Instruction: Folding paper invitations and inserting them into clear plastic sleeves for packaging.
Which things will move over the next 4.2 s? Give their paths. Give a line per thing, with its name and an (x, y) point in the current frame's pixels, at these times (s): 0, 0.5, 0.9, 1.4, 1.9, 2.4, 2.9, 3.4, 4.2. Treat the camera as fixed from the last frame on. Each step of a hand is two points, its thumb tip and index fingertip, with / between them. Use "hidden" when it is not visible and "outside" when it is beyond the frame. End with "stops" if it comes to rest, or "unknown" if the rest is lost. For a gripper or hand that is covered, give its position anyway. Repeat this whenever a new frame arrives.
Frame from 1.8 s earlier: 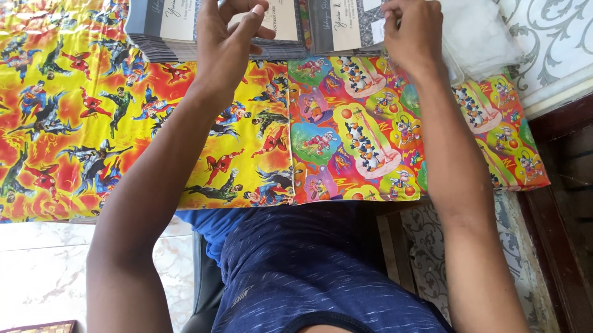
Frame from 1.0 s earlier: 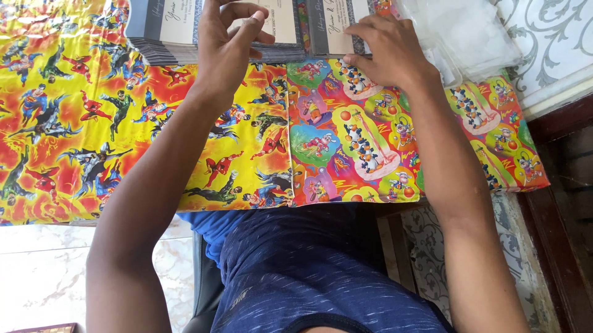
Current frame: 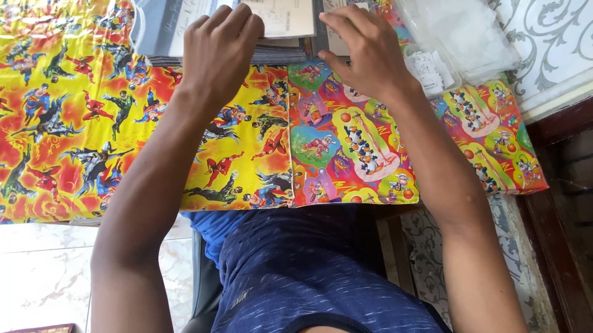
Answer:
grey and cream paper invitation: (243, 15) (224, 18) (230, 14) (290, 11) (341, 17) (325, 15) (297, 22) (299, 28) (296, 24)
left hand: (251, 27)/(251, 34) (252, 53)/(259, 40) (258, 37)/(257, 35) (260, 9)/outside (254, 49)/(257, 40) (244, 2)/(242, 1) outside (240, 6)/outside (242, 28)/(219, 8)
right hand: (320, 50)/(323, 15) (321, 56)/(322, 27) (322, 58)/(322, 24) (344, 14)/(329, 5) outside outside (363, 19)/(348, 4) (358, 7)/outside (368, 33)/(348, 18)

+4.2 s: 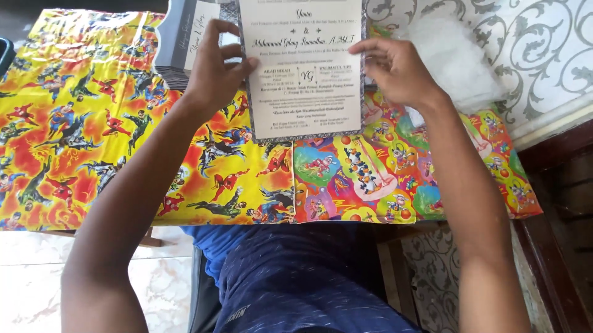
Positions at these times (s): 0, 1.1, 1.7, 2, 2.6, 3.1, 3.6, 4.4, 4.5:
grey and cream paper invitation: (303, 57) (307, 80) (307, 62) (299, 81) (309, 106) (310, 114) (314, 120) stops
left hand: (255, 59)/(236, 41) (264, 98)/(261, 89) (229, 57)/(261, 72) (259, 86)/(244, 60) (273, 118)/(260, 90) (280, 124)/(274, 90) (279, 124)/(279, 95) stops
right hand: (366, 66)/(349, 53) (362, 123)/(351, 88) (354, 94)/(369, 42) (351, 101)/(355, 77) (348, 103)/(358, 58) (346, 106)/(350, 72) (375, 114)/(375, 111) (363, 130)/(372, 125) (361, 131)/(369, 127)

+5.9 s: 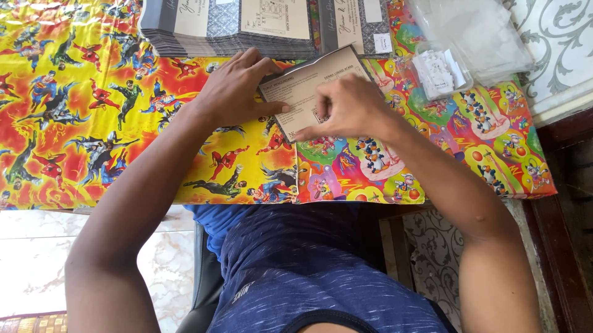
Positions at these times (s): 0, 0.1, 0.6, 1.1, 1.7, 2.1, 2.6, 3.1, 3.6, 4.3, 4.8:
right hand: (297, 140)/(325, 119) (311, 133)/(337, 111) (378, 95)/(403, 74) (387, 92)/(406, 75) (382, 100)/(397, 85) (382, 101)/(391, 88) (369, 109)/(380, 98) (333, 125)/(347, 118) (288, 146)/(311, 138) (372, 104)/(396, 89) (382, 93)/(382, 77)

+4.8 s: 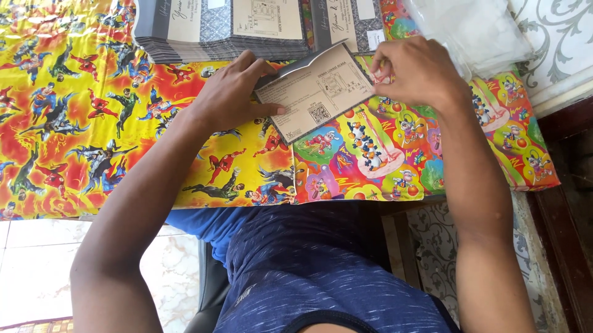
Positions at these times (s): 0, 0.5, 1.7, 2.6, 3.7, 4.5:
grey and cream paper invitation: (316, 92) (328, 116) (345, 124) (346, 117) (345, 118) (344, 130)
left hand: (286, 113)/(275, 71) (299, 125)/(295, 102) (293, 142)/(280, 145) (283, 142)/(273, 145) (287, 143)/(286, 144) (286, 142)/(285, 141)
right hand: (376, 89)/(375, 73) (329, 74)/(340, 70) (307, 100)/(332, 100) (348, 55)/(369, 66) (327, 73)/(352, 86) (285, 117)/(322, 118)

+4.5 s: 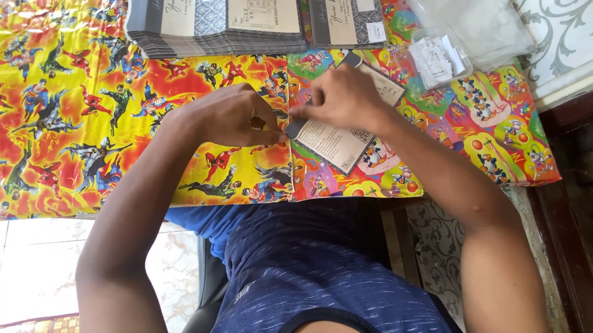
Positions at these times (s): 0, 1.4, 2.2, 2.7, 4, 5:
grey and cream paper invitation: (343, 125) (341, 119) (341, 124) (344, 113) (341, 125) (313, 65)
left hand: (283, 138)/(283, 137) (277, 136)/(274, 143) (279, 136)/(274, 143) (276, 135)/(279, 139) (289, 114)/(280, 100) (290, 99)/(285, 106)
right hand: (282, 112)/(320, 113) (304, 97)/(334, 101) (290, 111)/(321, 110) (341, 54)/(367, 57) (342, 101)/(344, 77) (348, 57)/(350, 59)

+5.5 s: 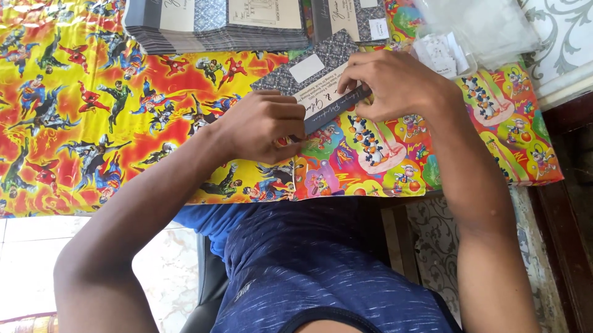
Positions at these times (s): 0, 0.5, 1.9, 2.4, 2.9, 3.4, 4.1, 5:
left hand: (309, 143)/(297, 139) (290, 127)/(287, 85) (291, 130)/(285, 92) stops
right hand: (362, 101)/(344, 93) (317, 122)/(345, 107) (374, 92)/(396, 68) (388, 83)/(404, 70) (366, 102)/(386, 86) (327, 124)/(344, 113) (303, 140)/(331, 122) (393, 79)/(403, 65)

